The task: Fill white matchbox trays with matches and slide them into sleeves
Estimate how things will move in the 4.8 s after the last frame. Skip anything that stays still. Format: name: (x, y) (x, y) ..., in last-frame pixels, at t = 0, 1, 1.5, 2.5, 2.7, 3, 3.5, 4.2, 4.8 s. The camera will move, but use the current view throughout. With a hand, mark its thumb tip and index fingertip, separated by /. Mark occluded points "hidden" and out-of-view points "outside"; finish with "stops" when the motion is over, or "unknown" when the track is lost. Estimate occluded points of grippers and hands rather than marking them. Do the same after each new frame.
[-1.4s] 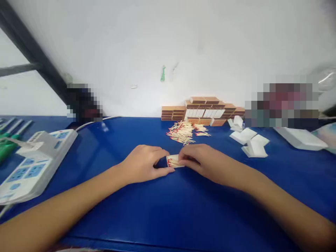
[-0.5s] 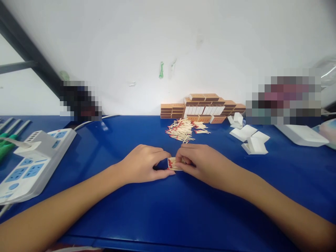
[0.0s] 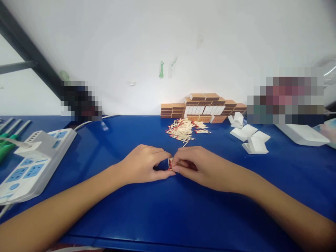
white matchbox tray with matches: (176, 164) (177, 165) (177, 165) (175, 161) (176, 162) (175, 162) (176, 162) (174, 157) (173, 152)
red-tipped wooden match: (185, 144) (185, 144) (184, 144) (178, 148) (179, 147) (181, 148) (180, 147) (180, 144) (175, 147)
left hand: (174, 172)/(167, 165) (173, 171)/(172, 161) (172, 172)/(171, 161) (171, 169)/(170, 159) (171, 169)/(170, 160) (171, 168)/(171, 159) (172, 169)/(171, 158) (172, 164)/(170, 154) (170, 159)/(167, 150)
right hand: (174, 167)/(180, 174) (190, 141)/(186, 141) (191, 141)/(193, 146) (185, 150)/(175, 149) (185, 151)/(175, 147) (185, 148)/(182, 151) (187, 148)/(187, 152) (182, 144)/(179, 147) (177, 143)/(181, 144)

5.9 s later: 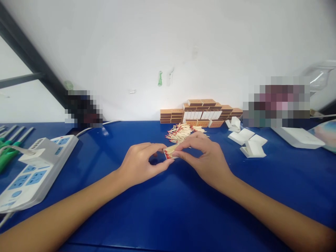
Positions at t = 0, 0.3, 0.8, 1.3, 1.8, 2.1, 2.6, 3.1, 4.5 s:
white matchbox tray with matches: (172, 152) (172, 152) (172, 154) (172, 156) (172, 156) (172, 156) (172, 156) (173, 158) (176, 167)
left hand: (171, 159)/(168, 150) (171, 159)/(168, 150) (170, 162)/(167, 152) (171, 163)/(167, 154) (171, 163)/(166, 155) (171, 163)/(166, 155) (171, 163)/(166, 155) (171, 165)/(167, 156) (172, 174)/(171, 164)
right hand: (175, 151)/(176, 153) (176, 150)/(173, 153) (179, 147)/(177, 151) (178, 150)/(177, 154) (177, 150)/(177, 155) (177, 150)/(178, 156) (176, 151)/(176, 156) (186, 138)/(185, 142) (186, 150)/(191, 153)

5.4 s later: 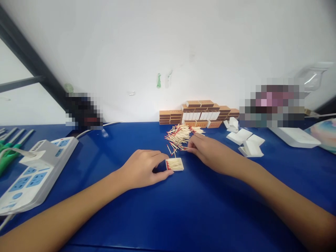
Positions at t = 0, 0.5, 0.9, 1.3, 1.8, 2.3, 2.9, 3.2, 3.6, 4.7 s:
red-tipped wooden match: (184, 148) (181, 154) (182, 154) (182, 155) (180, 154) (176, 154) (173, 161) (172, 162) hidden hidden
right hand: (189, 148)/(192, 152) (186, 152)/(188, 155) (186, 152)/(189, 156) (186, 152)/(190, 156) (185, 152)/(188, 156) (181, 153)/(184, 157) (177, 160)/(178, 162) (178, 160)/(179, 162) (182, 161)/(190, 165) (177, 161)/(185, 166)

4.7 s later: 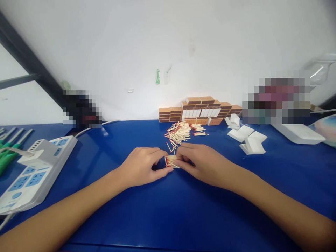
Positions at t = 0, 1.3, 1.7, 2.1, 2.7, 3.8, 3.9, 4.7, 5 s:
white matchbox tray with matches: (173, 162) (174, 165) (174, 166) (174, 165) (174, 161) (176, 165) (176, 166) (171, 155) (174, 160)
red-tipped wooden match: hidden hidden hidden hidden hidden (181, 151) (180, 151) (176, 147) (173, 158)
left hand: (171, 168)/(168, 160) (173, 171)/(167, 165) (175, 175)/(161, 171) (173, 173)/(167, 164) (172, 169)/(168, 158) (172, 173)/(170, 161) (172, 173)/(170, 162) (169, 162)/(165, 153) (171, 167)/(167, 157)
right hand: (176, 160)/(184, 165) (172, 166)/(176, 169) (172, 169)/(173, 174) (175, 166)/(177, 170) (178, 156)/(178, 159) (178, 148)/(188, 151) (177, 151)/(187, 153) (183, 146)/(186, 149) (180, 158)/(182, 162)

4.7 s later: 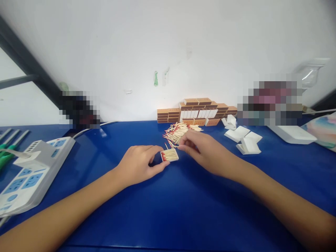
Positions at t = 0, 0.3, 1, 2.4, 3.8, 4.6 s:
white matchbox tray with matches: (170, 155) (172, 160) (171, 158) (171, 161) (173, 165) (173, 165)
red-tipped wooden match: (175, 148) (172, 159) hidden hidden hidden hidden
left hand: (167, 163)/(164, 154) (169, 167)/(166, 158) (169, 164)/(164, 156) (170, 168)/(166, 158) (170, 173)/(169, 162) (171, 172)/(168, 161)
right hand: (181, 146)/(184, 149) (178, 158)/(180, 163) (176, 158)/(178, 162) (175, 160)/(179, 165) (181, 148)/(181, 146) (181, 145)/(182, 148)

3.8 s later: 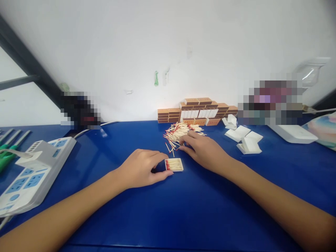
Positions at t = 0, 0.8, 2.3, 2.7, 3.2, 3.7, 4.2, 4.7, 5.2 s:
red-tipped wooden match: (178, 145) (177, 146) (170, 162) (170, 162) hidden hidden hidden hidden hidden
right hand: (181, 147)/(182, 146) (182, 145)/(183, 147) (173, 163)/(175, 166) (174, 164)/(176, 166) (172, 160)/(171, 164) (171, 162)/(170, 164) (172, 160)/(173, 161) (171, 161)/(176, 163) (172, 159)/(177, 163)

